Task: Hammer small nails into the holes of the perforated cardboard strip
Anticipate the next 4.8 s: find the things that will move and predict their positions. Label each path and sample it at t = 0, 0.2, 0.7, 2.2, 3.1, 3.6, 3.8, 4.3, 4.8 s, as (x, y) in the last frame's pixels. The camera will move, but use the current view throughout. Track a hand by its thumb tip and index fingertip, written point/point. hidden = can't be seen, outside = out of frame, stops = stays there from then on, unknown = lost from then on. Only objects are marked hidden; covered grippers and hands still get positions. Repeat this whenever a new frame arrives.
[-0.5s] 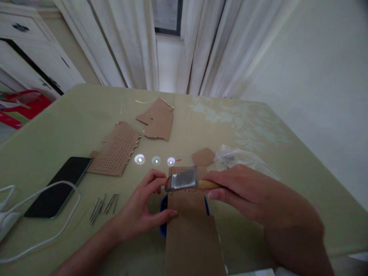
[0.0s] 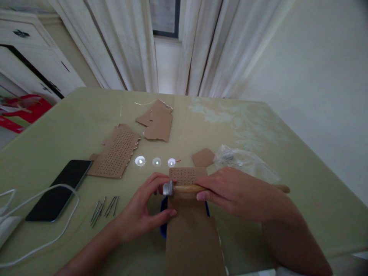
small hammer with wooden handle: (195, 189) (199, 186) (215, 175) (213, 177) (211, 178) (211, 177) (209, 178) (209, 179) (208, 182)
small steel nail: hidden hidden hidden (132, 192) (131, 187) (162, 189) (163, 191) (165, 191) (166, 192)
left hand: (174, 208)/(175, 183) (173, 207)/(175, 183) (168, 197)/(169, 184) (125, 196)/(127, 197) (121, 193)/(127, 193) (161, 184)/(163, 187) (161, 189)/(162, 191) (162, 189)/(165, 192) (164, 191)/(168, 193)
right hand: (199, 195)/(205, 198) (199, 193)/(202, 196) (214, 186)/(210, 183) (214, 186)/(215, 187) (212, 188)/(216, 189) (211, 185)/(214, 186) (211, 186)/(216, 188) (211, 188)/(215, 189) (209, 192)/(214, 193)

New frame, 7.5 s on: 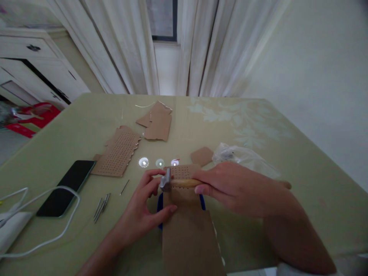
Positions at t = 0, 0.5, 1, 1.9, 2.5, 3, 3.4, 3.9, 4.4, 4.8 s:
small hammer with wooden handle: (193, 183) (193, 182) (204, 170) (206, 168) (202, 172) (201, 172) (204, 172) (203, 172) (205, 179) (202, 179)
small steel nail: (124, 187) (124, 187) (127, 181) (167, 181) (170, 183) (173, 185) stops
left hand: (173, 202)/(173, 179) (172, 201)/(172, 177) (130, 178)/(127, 184) (167, 178)/(168, 180) (168, 183)/(171, 185) (169, 183)/(173, 186) (170, 184)/(174, 186) stops
right hand: (194, 187)/(197, 188) (195, 188)/(199, 190) (203, 178)/(203, 178) (206, 175)/(205, 174) (203, 177)/(197, 174) (202, 178)/(197, 175) (205, 178)/(201, 176) (205, 179)/(197, 174) (206, 186)/(205, 190) (204, 188)/(206, 189)

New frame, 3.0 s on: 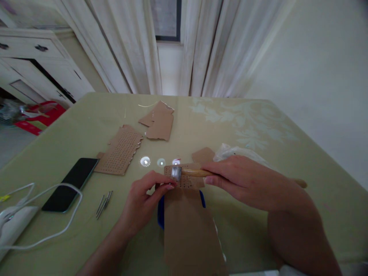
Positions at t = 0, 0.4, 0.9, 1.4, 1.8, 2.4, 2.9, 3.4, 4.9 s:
small hammer with wooden handle: (202, 172) (205, 173) (204, 173) (206, 180) (203, 180) (199, 182) (202, 180) (200, 183) (197, 184)
left hand: (170, 183)/(174, 185) (171, 184)/(175, 186) (170, 184)/(174, 186) (172, 185)/(174, 189) (171, 185)/(175, 189) (172, 185)/(175, 190) (173, 187)/(177, 189) (174, 187)/(177, 191) (180, 196)/(179, 177)
right hand: (203, 178)/(198, 175) (206, 179)/(202, 177) (206, 180)/(198, 174) (206, 187)/(206, 190) (204, 189)/(206, 190) (202, 189)/(203, 189) (203, 188)/(202, 187) (202, 188)/(206, 191) (200, 188)/(204, 192)

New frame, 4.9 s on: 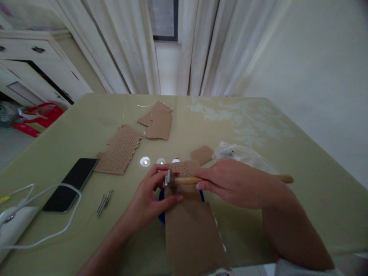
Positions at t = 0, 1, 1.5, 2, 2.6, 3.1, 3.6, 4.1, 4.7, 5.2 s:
small hammer with wooden handle: (195, 181) (203, 174) (206, 171) (207, 171) (205, 171) (205, 172) (205, 172) (201, 179) (202, 179) (200, 176)
small steel nail: hidden (144, 176) (149, 165) (171, 179) (175, 180) (176, 181) (176, 182) hidden hidden hidden
left hand: (179, 193)/(177, 175) (137, 182)/(140, 182) (146, 170)/(147, 168) (164, 178)/(168, 180) (170, 179)/(175, 181) (170, 179)/(175, 181) (173, 181)/(176, 184) (173, 181)/(178, 186) (173, 182)/(176, 187) (174, 182)/(179, 185)
right hand: (198, 185)/(203, 188) (205, 181)/(208, 184) (208, 177)/(210, 181) (209, 176)/(210, 179) (207, 177)/(208, 180) (208, 178)/(209, 181) (208, 180)/(209, 182) (206, 185)/(206, 187) stops

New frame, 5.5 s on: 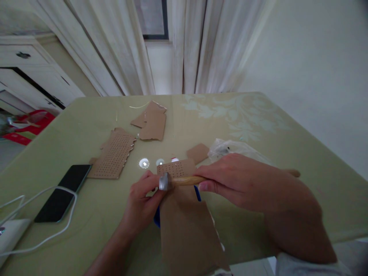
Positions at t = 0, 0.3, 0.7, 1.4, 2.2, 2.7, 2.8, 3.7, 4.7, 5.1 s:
small hammer with wooden handle: (193, 180) (196, 179) (192, 179) (193, 179) (196, 173) (200, 171) (200, 170) stops
small steel nail: hidden hidden hidden hidden (140, 227) (147, 192) (161, 188) (170, 183) (173, 182) (174, 182)
left hand: (168, 183)/(171, 190) (170, 186)/(172, 184) (176, 196)/(172, 173) (176, 195)/(173, 173) (131, 224)/(131, 229) (141, 197)/(142, 196) (154, 190)/(155, 190) (169, 183)/(167, 183) (172, 181)/(175, 184) (172, 180)/(176, 183)
right hand: (199, 185)/(203, 188) (201, 184)/(203, 187) (196, 182)/(200, 186) (196, 182)/(199, 187) (198, 180)/(201, 185) (202, 178)/(203, 180) (203, 177)/(203, 178) (202, 172)/(205, 176) stops

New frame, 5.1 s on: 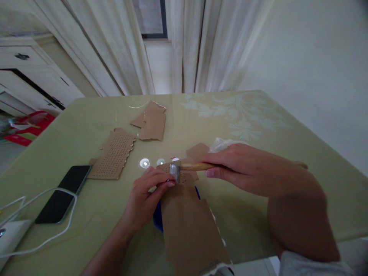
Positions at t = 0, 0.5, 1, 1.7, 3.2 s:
small hammer with wooden handle: (200, 166) (201, 169) (197, 175) stops
left hand: (171, 180)/(175, 182) (175, 181)/(179, 184) (174, 181)/(179, 183) (175, 183)/(180, 184) (178, 195)/(175, 175)
right hand: (203, 173)/(205, 177) (204, 176)/(203, 176) (202, 181)/(206, 184) (202, 180)/(206, 183) (200, 178)/(201, 184)

